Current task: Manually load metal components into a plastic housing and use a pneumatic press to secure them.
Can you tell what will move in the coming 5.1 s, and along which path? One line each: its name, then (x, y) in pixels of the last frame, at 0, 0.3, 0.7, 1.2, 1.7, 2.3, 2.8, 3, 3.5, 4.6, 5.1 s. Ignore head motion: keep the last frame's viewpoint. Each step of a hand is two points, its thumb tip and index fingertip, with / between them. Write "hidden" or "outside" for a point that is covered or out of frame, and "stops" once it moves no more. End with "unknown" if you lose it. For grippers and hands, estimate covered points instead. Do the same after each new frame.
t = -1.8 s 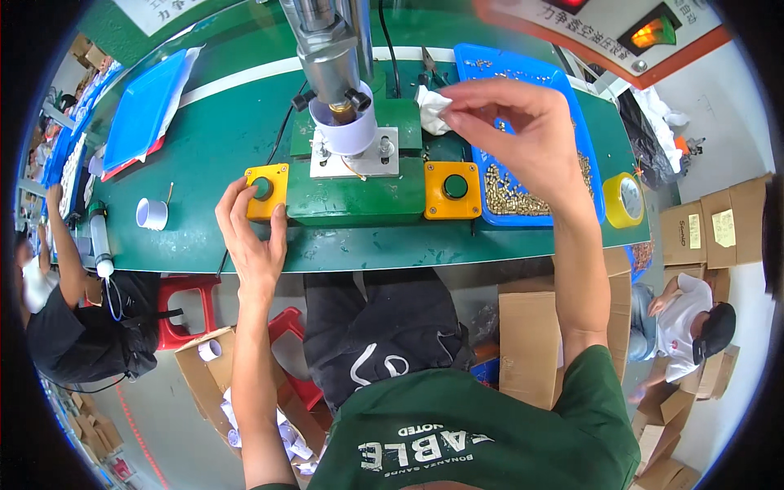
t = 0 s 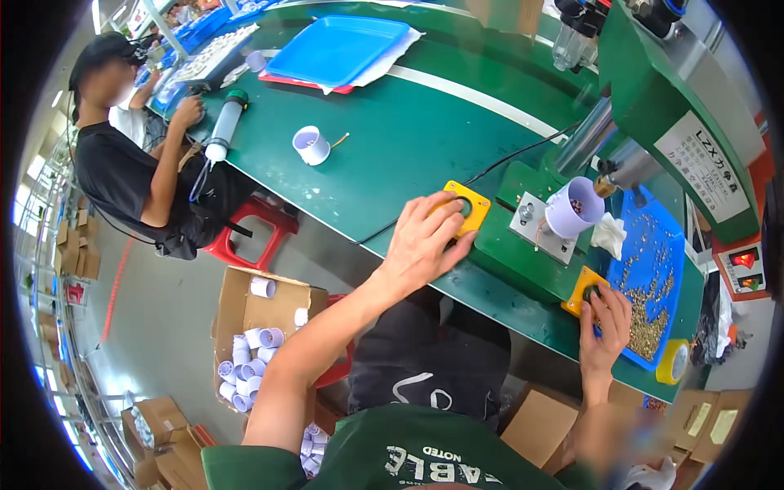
white plastic cup-shaped housing with wire: (573, 208) (573, 208) (573, 208) (567, 184) (328, 147) (327, 154) stops
white plastic cup-shaped housing with wire: (262, 288) (262, 288) (262, 288) (262, 288) (262, 288) (262, 288) (269, 285) (246, 277) (516, 163) (554, 161) (570, 202)
left hand: (465, 233)/(461, 219) (476, 229)/(469, 195) (557, 247)/(540, 143) (577, 215)/(561, 153) (342, 149)/(314, 131) (274, 307)/(247, 289) (268, 296)/(255, 274) (256, 277)/(231, 267) (469, 143)/(482, 139) (518, 111)/(524, 103) (529, 174)/(539, 133)
right hand: (586, 307)/(594, 296) (609, 303)/(615, 293) (629, 293)/(634, 288) (620, 295)/(625, 291) (621, 295)/(626, 291) (616, 298)/(618, 289) (615, 307)/(616, 296) (611, 307)/(613, 299) (615, 305)/(619, 301) (622, 308)/(625, 296) (605, 319)/(609, 303)

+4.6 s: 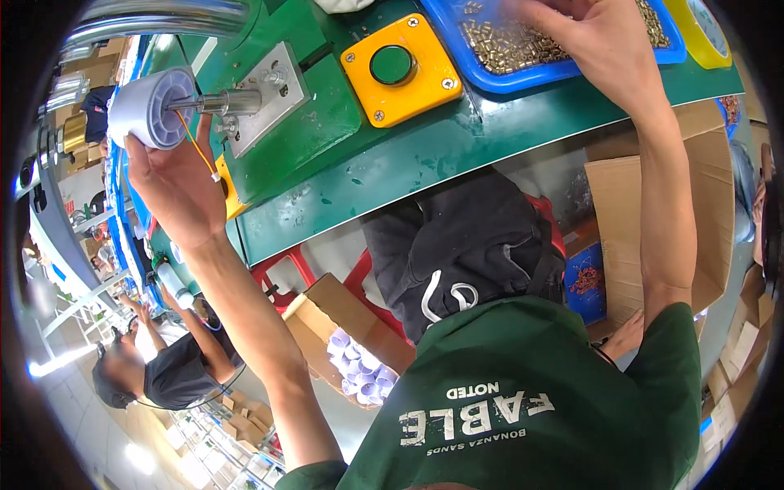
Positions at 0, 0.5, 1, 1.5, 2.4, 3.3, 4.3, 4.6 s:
white plastic cup-shaped housing with wire: (153, 110) (182, 106) (190, 102) stops
left hand: (120, 141)/(140, 95) (186, 120)/(159, 88) (239, 187)/(216, 191) (247, 184)/(215, 188) (258, 181)/(224, 180) (271, 172)/(234, 174) (259, 175)/(239, 181) (254, 182)/(233, 180)
right hand: (522, 7)/outside (487, 59)/(449, 37) (487, 74)/(410, 54) (469, 71)/(433, 46) (199, 44)/(175, 33) (201, 60)/(208, 41) (442, 76)/(430, 58) (457, 66)/(449, 40)

